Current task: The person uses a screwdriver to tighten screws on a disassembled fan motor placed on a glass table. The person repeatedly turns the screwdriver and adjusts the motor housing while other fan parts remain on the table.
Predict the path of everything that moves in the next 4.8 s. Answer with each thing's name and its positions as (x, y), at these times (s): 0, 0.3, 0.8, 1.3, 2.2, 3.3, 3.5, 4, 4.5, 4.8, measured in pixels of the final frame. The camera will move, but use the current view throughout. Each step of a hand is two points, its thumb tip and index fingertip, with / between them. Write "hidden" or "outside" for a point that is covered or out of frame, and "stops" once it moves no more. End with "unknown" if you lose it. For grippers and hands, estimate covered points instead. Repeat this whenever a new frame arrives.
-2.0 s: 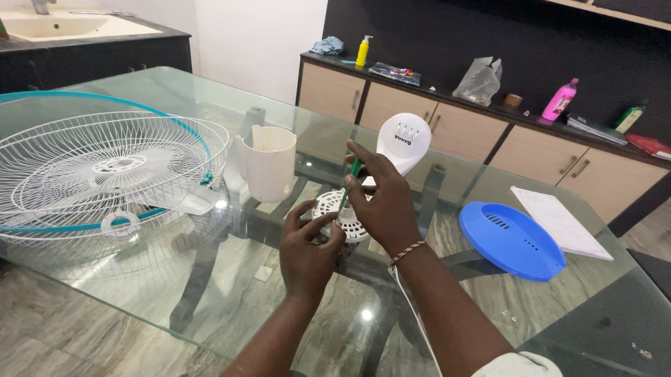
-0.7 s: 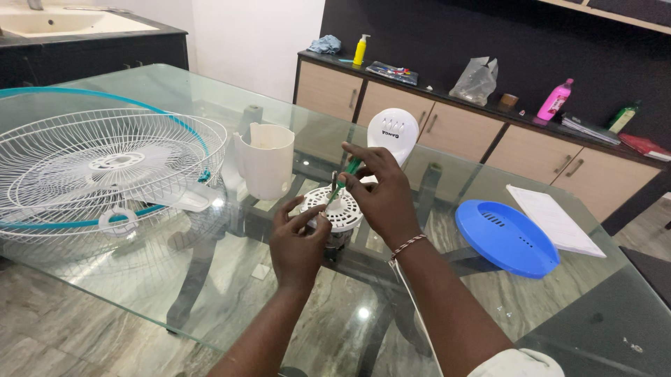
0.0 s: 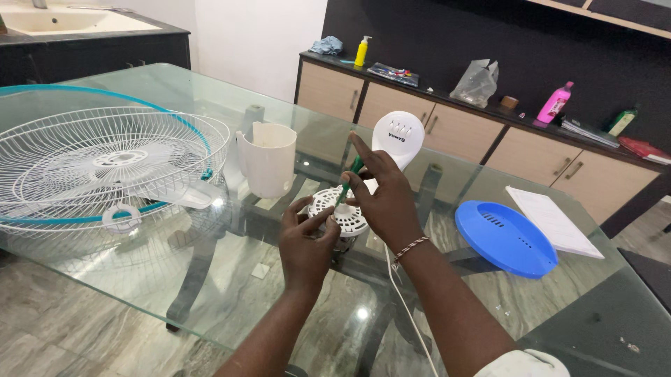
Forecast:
green screwdriver: (349, 180) (349, 176) (348, 175) (347, 177) (344, 179) (344, 178) (343, 174) (341, 172) (342, 171) (380, 160)
right hand: (343, 178)/(351, 133) (344, 174)/(345, 137) (345, 172)/(348, 134) (338, 172)/(342, 132) (341, 177)/(339, 138) (344, 176)/(347, 133) (333, 173)/(341, 136) (328, 180)/(340, 142) (332, 178)/(339, 141) (373, 162)/(386, 129)

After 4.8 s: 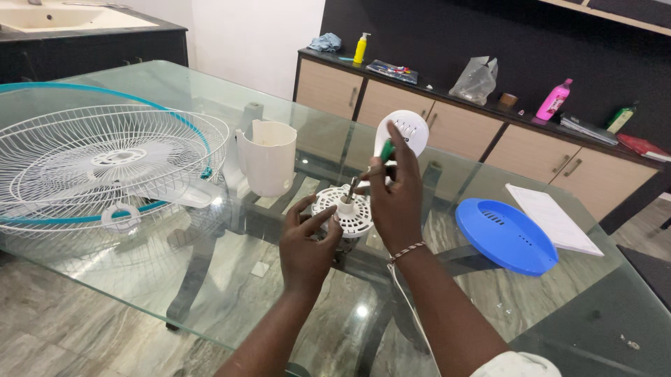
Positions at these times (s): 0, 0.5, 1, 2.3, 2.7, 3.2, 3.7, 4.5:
green screwdriver: (382, 158) (370, 186) (369, 213) (368, 219) (365, 218) (367, 224) (374, 179) (361, 171)
right hand: (374, 160)/(388, 127) (367, 195)/(374, 166) (363, 224)/(376, 196) (366, 242)/(351, 217) (353, 241)/(351, 214) (353, 251)/(349, 218) (361, 190)/(390, 142) (350, 191)/(377, 142)

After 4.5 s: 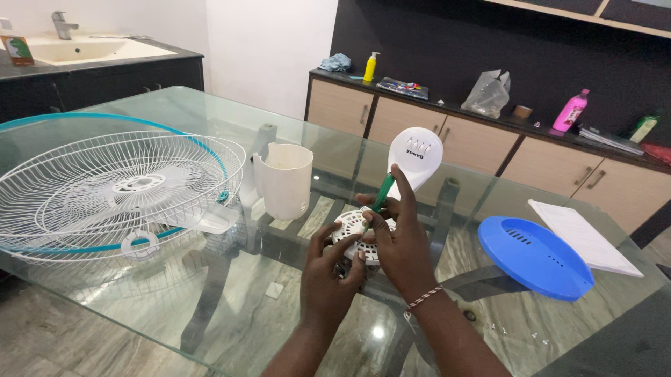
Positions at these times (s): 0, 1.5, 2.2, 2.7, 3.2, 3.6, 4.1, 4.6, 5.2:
left hand: (360, 258)/(357, 237) (363, 258)/(358, 237) (368, 256)/(360, 237) (358, 238)/(355, 229) (362, 238)/(356, 231) (357, 238)/(353, 230) stops
right hand: (371, 216)/(397, 166) (356, 218)/(379, 171) (377, 203)/(390, 167) (379, 203)/(391, 170) (379, 203)/(392, 171) (374, 201)/(387, 167) (369, 200)/(382, 167) (371, 201)/(378, 164) (361, 199)/(372, 164)

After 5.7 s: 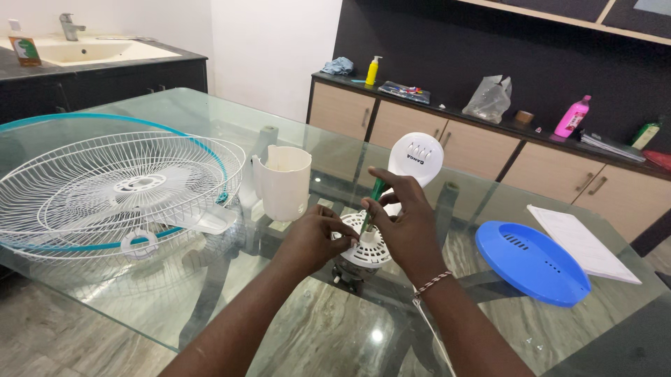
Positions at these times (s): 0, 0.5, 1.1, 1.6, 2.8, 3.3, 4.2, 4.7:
green screwdriver: (373, 199) (371, 200) (371, 200) (375, 199) (390, 217) (393, 223) (386, 222) (386, 222)
right hand: (363, 205)/(372, 169) (360, 203)/(367, 167) (364, 207)/(372, 168) (359, 207)/(368, 170) (390, 225)/(378, 203) (371, 229)/(377, 210) (371, 228)/(368, 219) (371, 229)/(369, 221)

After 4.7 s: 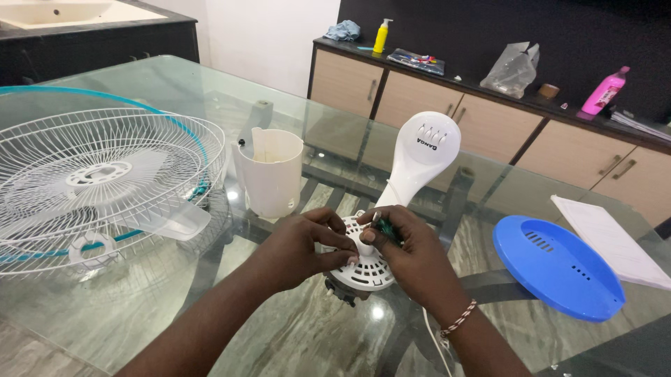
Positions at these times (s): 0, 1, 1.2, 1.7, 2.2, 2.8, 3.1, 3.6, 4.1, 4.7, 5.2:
green screwdriver: (385, 227) (387, 230) (388, 231) (394, 234) hidden hidden hidden hidden (412, 227) (417, 242) (417, 246)
fan motor with white stand: (366, 247) (368, 248) (369, 251) (373, 247) (371, 234) (369, 235) (367, 236) (368, 237) (371, 241) stops
left hand: (351, 264)/(358, 249) (345, 263)/(358, 257) (349, 267)/(363, 258) (355, 267)/(358, 261) (350, 243)/(351, 232) (354, 248)/(350, 240) (354, 251)/(351, 240) (355, 250)/(351, 241) (349, 249)/(347, 242) (343, 234)/(346, 227) (344, 234)/(345, 227)
right hand: (366, 236)/(364, 225) (367, 235)/(365, 224) (369, 237)/(364, 228) (381, 247)/(369, 236) (375, 249)/(369, 236) (380, 243)/(367, 238) (375, 245)/(365, 241) (370, 267)/(363, 244) (368, 268)/(378, 236) (379, 275)/(382, 255) (383, 281)/(381, 255)

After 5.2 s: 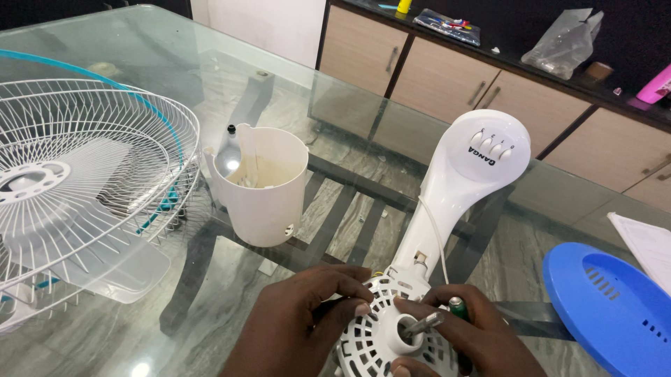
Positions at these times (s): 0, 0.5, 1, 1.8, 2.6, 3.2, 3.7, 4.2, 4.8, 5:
green screwdriver: (458, 309) (455, 308) (447, 305) (444, 303) (446, 284) (448, 259) (410, 261) (410, 274) (405, 284) (407, 290)
fan motor with white stand: (401, 309) (402, 310) (401, 308) (400, 312) (396, 317) (399, 322) (395, 328) (389, 328) (385, 330) (385, 334)
left hand: (363, 309)/(365, 296) (360, 323)/(381, 303) (362, 320)/(380, 309) (353, 325)/(378, 317) (362, 322)/(368, 307) (360, 321)/(366, 306) (361, 325)/(366, 304) (358, 323)/(366, 304) (353, 321)/(361, 299) (356, 320)/(360, 299)
right hand: (409, 358)/(406, 310) (407, 361)/(403, 309) (401, 355)/(401, 309) (399, 355)/(397, 305) (402, 348)/(404, 288) (472, 222)/(470, 190) (405, 243)/(407, 224) (393, 264)/(402, 235) (383, 294)/(393, 233) (392, 300)/(401, 224)

